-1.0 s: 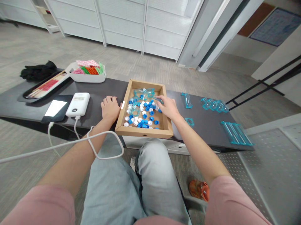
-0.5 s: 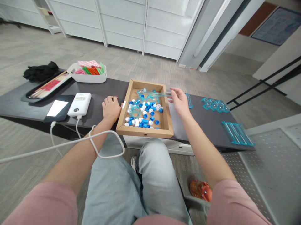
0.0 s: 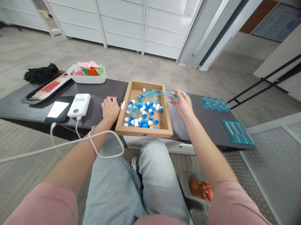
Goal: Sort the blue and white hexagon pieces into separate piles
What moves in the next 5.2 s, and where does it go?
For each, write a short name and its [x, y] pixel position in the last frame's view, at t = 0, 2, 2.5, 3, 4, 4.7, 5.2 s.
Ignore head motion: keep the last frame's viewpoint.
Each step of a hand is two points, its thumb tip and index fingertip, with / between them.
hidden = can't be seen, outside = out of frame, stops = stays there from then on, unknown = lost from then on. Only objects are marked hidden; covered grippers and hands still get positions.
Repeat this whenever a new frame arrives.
long straight teal track: [165, 94] [220, 129] [219, 126] [219, 127] stops
curved teal track: hidden [137, 105] [137, 105] [137, 105] [150, 104] [199, 116] [197, 116]
right hand: [175, 89]/[174, 92] [223, 141]/[220, 134] [220, 140]/[216, 132] [222, 141]/[218, 132] [148, 108]/[148, 102] [208, 124]/[201, 117] [197, 121]/[194, 116]

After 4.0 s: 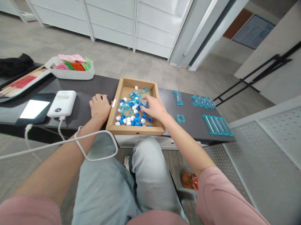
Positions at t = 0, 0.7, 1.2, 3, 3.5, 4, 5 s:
curved teal track: [142, 103] [189, 114] [188, 114] [190, 100] stops
right hand: [140, 106]/[141, 100] [197, 121]/[191, 114] [188, 118]/[185, 114] [189, 105]/[187, 103] [187, 104]/[185, 100] [179, 106]/[175, 105] [165, 99]/[161, 96]

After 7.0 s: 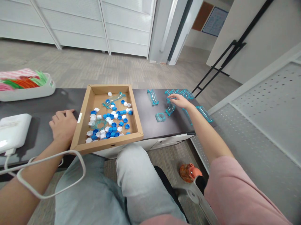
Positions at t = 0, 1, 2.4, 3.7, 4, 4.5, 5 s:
curved teal track: [170, 108] [159, 98] [162, 95] stops
right hand: [170, 101]/[168, 99] [161, 103]/[160, 101] [160, 101]/[158, 98] [161, 100]/[157, 98] [161, 100]/[157, 97] [154, 103]/[152, 102] [155, 102]/[154, 101]

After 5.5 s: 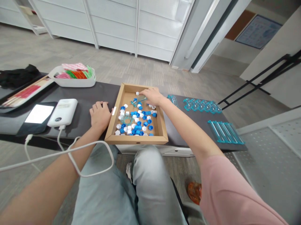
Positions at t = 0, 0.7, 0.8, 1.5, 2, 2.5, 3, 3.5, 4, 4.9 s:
short straight teal track: [140, 100] [171, 86] [171, 91] [164, 105] [166, 103] [164, 102] [164, 102] [166, 102] [169, 101] [170, 102]
left hand: [110, 109]/[106, 104] [111, 109]/[107, 104] [111, 109]/[107, 103] [107, 107]/[105, 104] [106, 107]/[104, 104] [105, 107]/[104, 104] [105, 107]/[104, 104] [105, 107]/[103, 104] [104, 107]/[102, 105] [106, 107]/[106, 104]
right hand: [147, 101]/[139, 96] [165, 87]/[170, 77] [167, 95]/[170, 86] [166, 111]/[166, 105] [168, 107]/[167, 103] [166, 106]/[164, 102] [167, 105]/[166, 101] [170, 109]/[168, 105] [172, 107]/[170, 105] [192, 104]/[188, 102]

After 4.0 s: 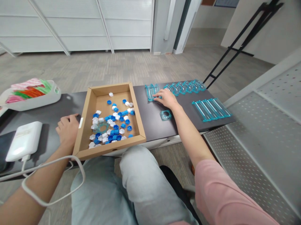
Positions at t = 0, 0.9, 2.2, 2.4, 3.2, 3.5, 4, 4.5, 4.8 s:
square teal ring piece: [103, 127] [103, 127] [166, 102] [182, 110] [176, 113] [181, 115] [186, 114] [179, 117] [181, 115]
square teal ring piece: [166, 115] [166, 115] [166, 115] [166, 115] [166, 115] [175, 113] [176, 109] [175, 109] [178, 109]
right hand: [153, 98]/[152, 97] [169, 90]/[166, 89] [155, 108]/[162, 92] [175, 110]/[183, 99] [168, 119]/[167, 115] [174, 116]/[175, 114] [181, 114]/[182, 106] [174, 118]/[174, 109] [172, 115]/[171, 108]

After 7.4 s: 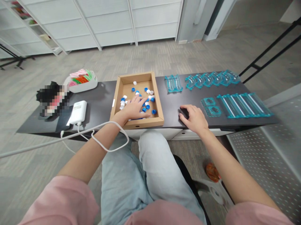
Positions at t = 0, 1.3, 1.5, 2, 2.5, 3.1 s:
left hand: [148, 114]/[147, 99] [130, 101]/[128, 97] [129, 101]/[129, 95] [130, 101]/[130, 97] [131, 103]/[130, 100] [129, 103]/[130, 100]

